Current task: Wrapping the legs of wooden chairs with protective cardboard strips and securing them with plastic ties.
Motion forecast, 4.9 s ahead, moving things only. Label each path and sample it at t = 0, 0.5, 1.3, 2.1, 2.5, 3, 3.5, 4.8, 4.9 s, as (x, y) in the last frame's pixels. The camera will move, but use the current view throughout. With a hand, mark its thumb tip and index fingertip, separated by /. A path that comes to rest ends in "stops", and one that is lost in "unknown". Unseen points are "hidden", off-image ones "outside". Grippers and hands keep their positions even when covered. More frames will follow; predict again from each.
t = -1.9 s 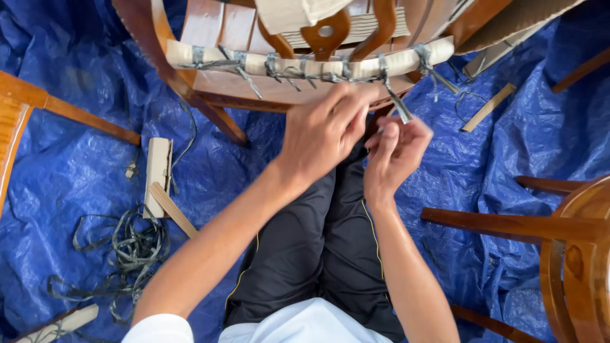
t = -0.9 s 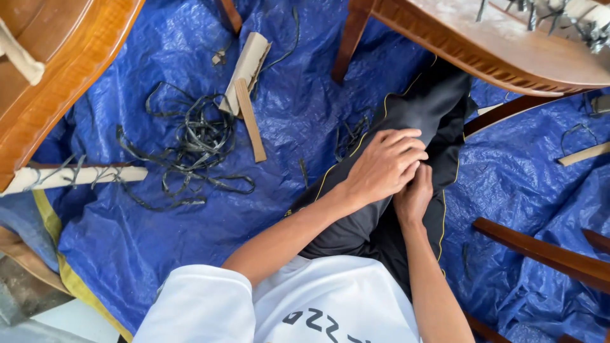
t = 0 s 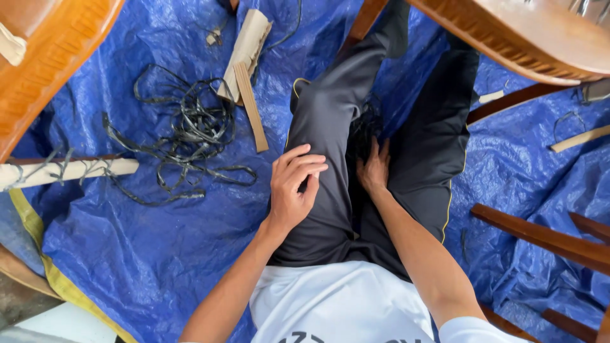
wooden armchair with cardboard padding: (519, 33) (519, 33) (519, 33) (511, 27) (489, 40) (511, 15) outside outside outside
left hand: (316, 171)/(323, 168) (321, 167)/(327, 165) (367, 62)/(349, 20) (381, 42)/(378, 32) (373, 57)/(370, 43) (382, 34)/(371, 30) outside outside/(430, 3) outside/(428, 4)
right hand: (360, 161)/(375, 135) (355, 166)/(365, 151) (577, 126)/(605, 121) outside (543, 127)/(540, 117) (568, 109)/(557, 102) outside outside outside

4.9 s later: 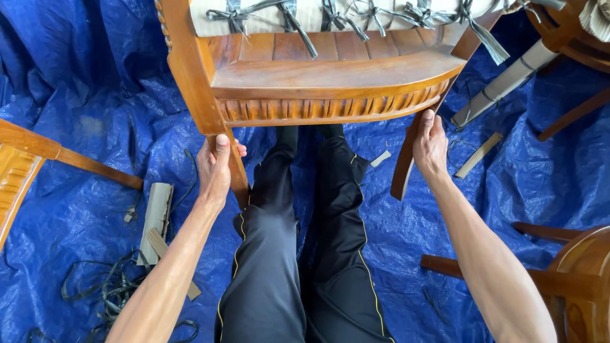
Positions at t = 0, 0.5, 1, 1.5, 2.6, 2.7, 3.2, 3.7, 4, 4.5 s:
wooden armchair with cardboard padding: (324, 67) (323, 66) (329, 31) (341, 14) (338, 15) (338, 18) (343, 26) (347, 31) (359, 38) (377, 54)
left hand: (222, 134)/(234, 140) (219, 139)/(231, 142) (216, 103)/(231, 116) (226, 54)/(241, 77) (234, 69)/(245, 93) (235, 70)/(236, 89) (230, 47)/(239, 68) (229, 45)/(243, 79) (258, 64)/(268, 98) (283, 98)/(289, 122)
right hand: (429, 110)/(418, 125) (432, 110)/(419, 126) (437, 82)/(422, 100) (446, 51)/(428, 75) (438, 45)/(425, 69) (437, 46)/(425, 69) (440, 54)/(427, 71) (451, 56)/(434, 79) (465, 57)/(444, 76) (477, 66)/(455, 82)

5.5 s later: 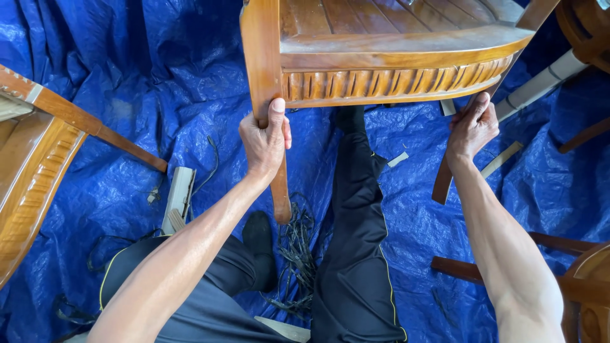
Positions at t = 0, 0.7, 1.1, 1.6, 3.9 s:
wooden armchair with cardboard padding: (391, 57) (379, 55) (375, 55) (372, 30) (351, 26)
left hand: (279, 102)/(283, 129) (252, 97)/(261, 119) (251, 92)/(260, 117) (250, 50)/(261, 78) (253, 71)/(257, 92)
right hand: (485, 92)/(465, 111) (478, 103)/(459, 120) (474, 102)/(455, 119) (471, 72)/(454, 94) outside

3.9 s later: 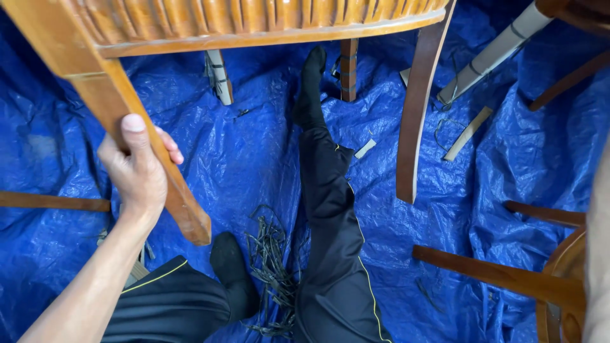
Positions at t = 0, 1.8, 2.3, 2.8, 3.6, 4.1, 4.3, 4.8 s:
wooden armchair with cardboard padding: (267, 24) (111, 191) stops
wide curved cardboard strip: hidden hidden outside (330, 279) (218, 304) (206, 274) (189, 277) (165, 302)
left hand: (128, 119)/(156, 137) outside unknown

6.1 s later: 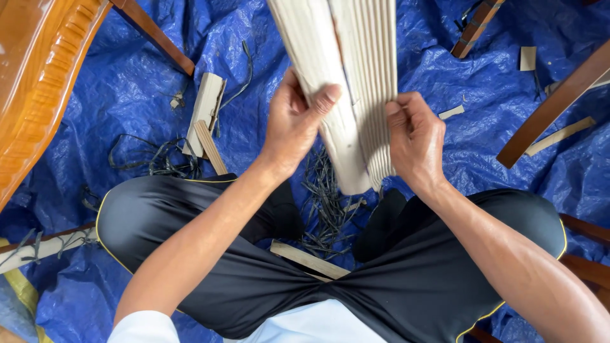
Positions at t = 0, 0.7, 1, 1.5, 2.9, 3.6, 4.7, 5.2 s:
wide curved cardboard strip: (322, 81) (313, 69) (304, 69) (316, 70) hidden (335, 75) (337, 55) (332, 51)
ribbed cardboard strip: (370, 76) (394, 140) (390, 163) (398, 154) (373, 157) stops
dark plastic tie: hidden hidden hidden hidden hidden (340, 158) (384, 71) (360, 54)
left hand: (330, 94)/(325, 73) (303, 26)/(311, 5) (288, 4)/(306, 1) (342, 11)/outside unknown
right hand: (387, 106)/(385, 109) (405, 139)/(404, 141) (391, 158)/(393, 166) (380, 153)/(388, 155) (349, 158)/(349, 153) (343, 160)/(349, 158) (397, 76)/(395, 88) (354, 48)/(346, 42)

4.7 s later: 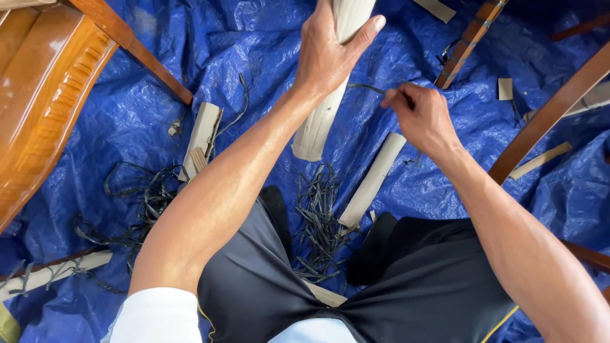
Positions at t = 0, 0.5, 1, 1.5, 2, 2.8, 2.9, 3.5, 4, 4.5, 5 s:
wide curved cardboard strip: (334, 76) (329, 71) (327, 68) (333, 51) (335, 45) (339, 35) (340, 34) (339, 41) stops
dark plastic tie: (376, 91) (354, 75) (342, 79) (327, 71) (320, 79) (330, 76) (331, 76) (336, 75) (341, 93) (324, 81) (312, 74)
left hand: (379, 21)/outside (372, 18)/outside (370, 21)/outside (315, 25)/(319, 43) (310, 45)/(303, 64) (321, 74)/(314, 76) (322, 77)/(318, 75) (332, 85)/(339, 55) (331, 86)/(338, 75) (328, 85)/(316, 83) (337, 98)/(323, 93)
right hand: (389, 95)/(388, 107) (349, 70)/(342, 64) (328, 75)/(332, 77) (326, 74)/(330, 76) (324, 80)/(349, 79) (334, 83)/(347, 83) (336, 81)/(349, 81) (345, 74)/(350, 75) (360, 82)/(363, 70) (331, 84)/(333, 75) (330, 88)/(327, 73)

